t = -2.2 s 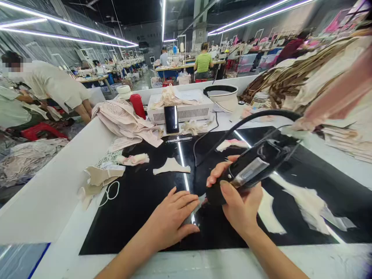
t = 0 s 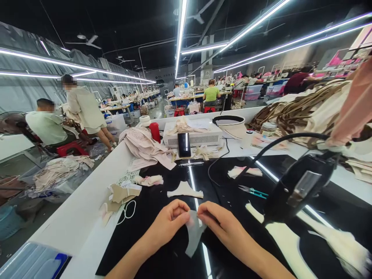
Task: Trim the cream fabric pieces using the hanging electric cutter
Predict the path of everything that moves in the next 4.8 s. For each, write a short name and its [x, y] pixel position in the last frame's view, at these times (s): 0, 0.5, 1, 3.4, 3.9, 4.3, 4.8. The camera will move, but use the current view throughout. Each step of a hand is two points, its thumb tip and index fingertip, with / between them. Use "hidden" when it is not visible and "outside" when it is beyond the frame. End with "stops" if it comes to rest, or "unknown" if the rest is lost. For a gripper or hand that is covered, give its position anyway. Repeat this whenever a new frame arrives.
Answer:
thin translucent fabric piece: [195, 228] [185, 188] [184, 190] hidden hidden hidden hidden
left hand: [193, 215]/[190, 214] [181, 187]/[180, 179] [178, 188]/[180, 185] unknown
right hand: [200, 214]/[200, 221] [193, 185]/[191, 190] [189, 189]/[190, 191] [280, 254]/[281, 254] [285, 254]/[284, 256] [297, 257]/[288, 259] [311, 269]/[294, 261]

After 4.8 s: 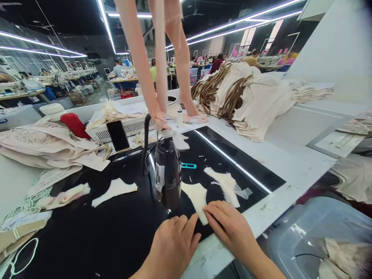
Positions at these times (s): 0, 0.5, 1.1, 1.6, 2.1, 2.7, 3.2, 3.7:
thin translucent fabric piece: [196, 197] [196, 197] [197, 202] [213, 162] [202, 255] [154, 258] [135, 257] [140, 236]
left hand: [196, 231]/[196, 215] [198, 233]/[198, 213] [200, 235]/[199, 213] [200, 234]/[200, 213] [184, 219]/[196, 226] [153, 238]/[152, 242] [135, 233]/[131, 242] [129, 220]/[135, 216]
right hand: [209, 213]/[202, 212] [209, 213]/[203, 213] [207, 197]/[204, 198] [237, 160]/[228, 164] [226, 220]/[215, 234] [174, 239]/[174, 238] [159, 245]/[158, 256] [166, 233]/[159, 233]

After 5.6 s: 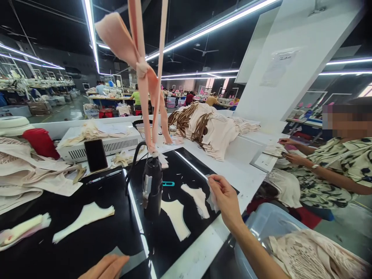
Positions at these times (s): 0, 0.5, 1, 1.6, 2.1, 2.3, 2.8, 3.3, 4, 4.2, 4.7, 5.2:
thin translucent fabric piece: [213, 199] [177, 227] [119, 271] [117, 269] outside outside outside outside [116, 273] [111, 268] [112, 271] [114, 269]

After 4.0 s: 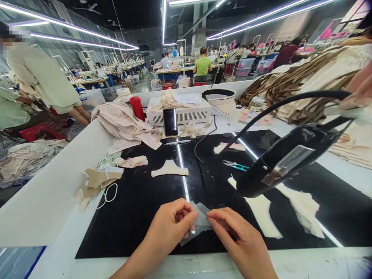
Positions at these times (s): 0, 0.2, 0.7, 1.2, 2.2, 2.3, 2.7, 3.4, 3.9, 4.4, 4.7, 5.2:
black corded electric cutter: [285, 161] [285, 161] [285, 161] [285, 161] [285, 161] [285, 161] [285, 161] [285, 161] [291, 157] [249, 173] [246, 175] [251, 173]
thin translucent fabric piece: [199, 219] [194, 213] [192, 214] [192, 214] [192, 208] [193, 208] [194, 208] [201, 218] [211, 226] stops
left hand: [198, 213]/[195, 221] [186, 209]/[187, 210] [180, 212]/[182, 221] [180, 214]/[184, 225] [189, 219]/[197, 215] [189, 220]/[197, 216] [190, 220]/[198, 216] [206, 230]/[202, 216] [212, 240]/[206, 224] [219, 244]/[208, 224] stops
right hand: [211, 220]/[207, 222] [207, 218]/[199, 215] [204, 217]/[196, 214] [204, 216]/[196, 215] [204, 217]/[197, 217] [204, 218]/[197, 217] [205, 218]/[197, 218] [221, 228]/[210, 220] [264, 179]/[264, 150] [224, 191]/[229, 171] [222, 187]/[227, 174] [221, 183]/[230, 169]

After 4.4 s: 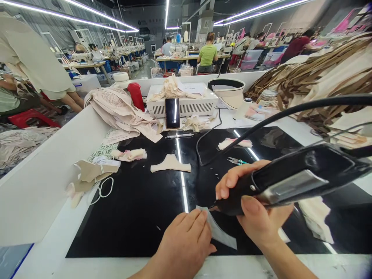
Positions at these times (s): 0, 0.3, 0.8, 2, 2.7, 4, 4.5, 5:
black corded electric cutter: [285, 180] [276, 181] [282, 178] [261, 174] [272, 177] outside outside outside
thin translucent fabric piece: [214, 227] [214, 227] [214, 227] [214, 227] [214, 227] [206, 218] [193, 209] [194, 209]
thin translucent fabric piece: [214, 227] [214, 227] [214, 227] [214, 227] [214, 227] [207, 218] [194, 209] [195, 210]
left hand: [223, 246]/[210, 224] [223, 246]/[210, 224] [223, 247]/[210, 226] [223, 249]/[209, 224] [222, 249]/[210, 224] [206, 228]/[205, 216] [219, 243]/[222, 231] [222, 246]/[222, 235]
right hand: [242, 197]/[248, 173] [238, 192]/[244, 176] [236, 186]/[247, 170] [224, 181]/[231, 169] [230, 188]/[237, 169] [291, 211]/[299, 184] [283, 220]/[292, 191] [283, 225]/[289, 195]

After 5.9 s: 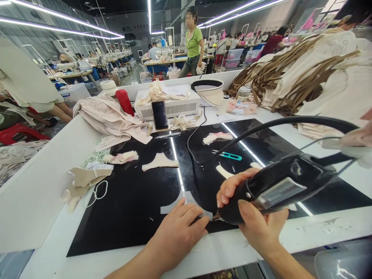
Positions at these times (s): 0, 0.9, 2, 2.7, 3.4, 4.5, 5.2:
black corded electric cutter: [276, 188] [203, 171] [206, 175] [207, 180] [183, 185] [184, 192] [212, 169]
thin translucent fabric piece: [186, 201] [173, 211] [175, 209] [174, 209] [168, 220] [164, 224] [179, 213]
thin translucent fabric piece: [186, 201] [173, 211] [175, 209] [174, 209] [168, 220] [164, 224] [179, 213]
left hand: [206, 228]/[209, 220] [161, 214]/[165, 210] [159, 223]/[166, 215] [155, 233]/[163, 223] [157, 235]/[164, 225] [152, 232]/[160, 224] [157, 222]/[167, 215]
right hand: [238, 199]/[242, 178] [170, 189]/[182, 167] [176, 191]/[187, 170] [178, 194]/[188, 173] [155, 204]/[165, 178] [157, 210]/[166, 185] [177, 186]/[193, 160]

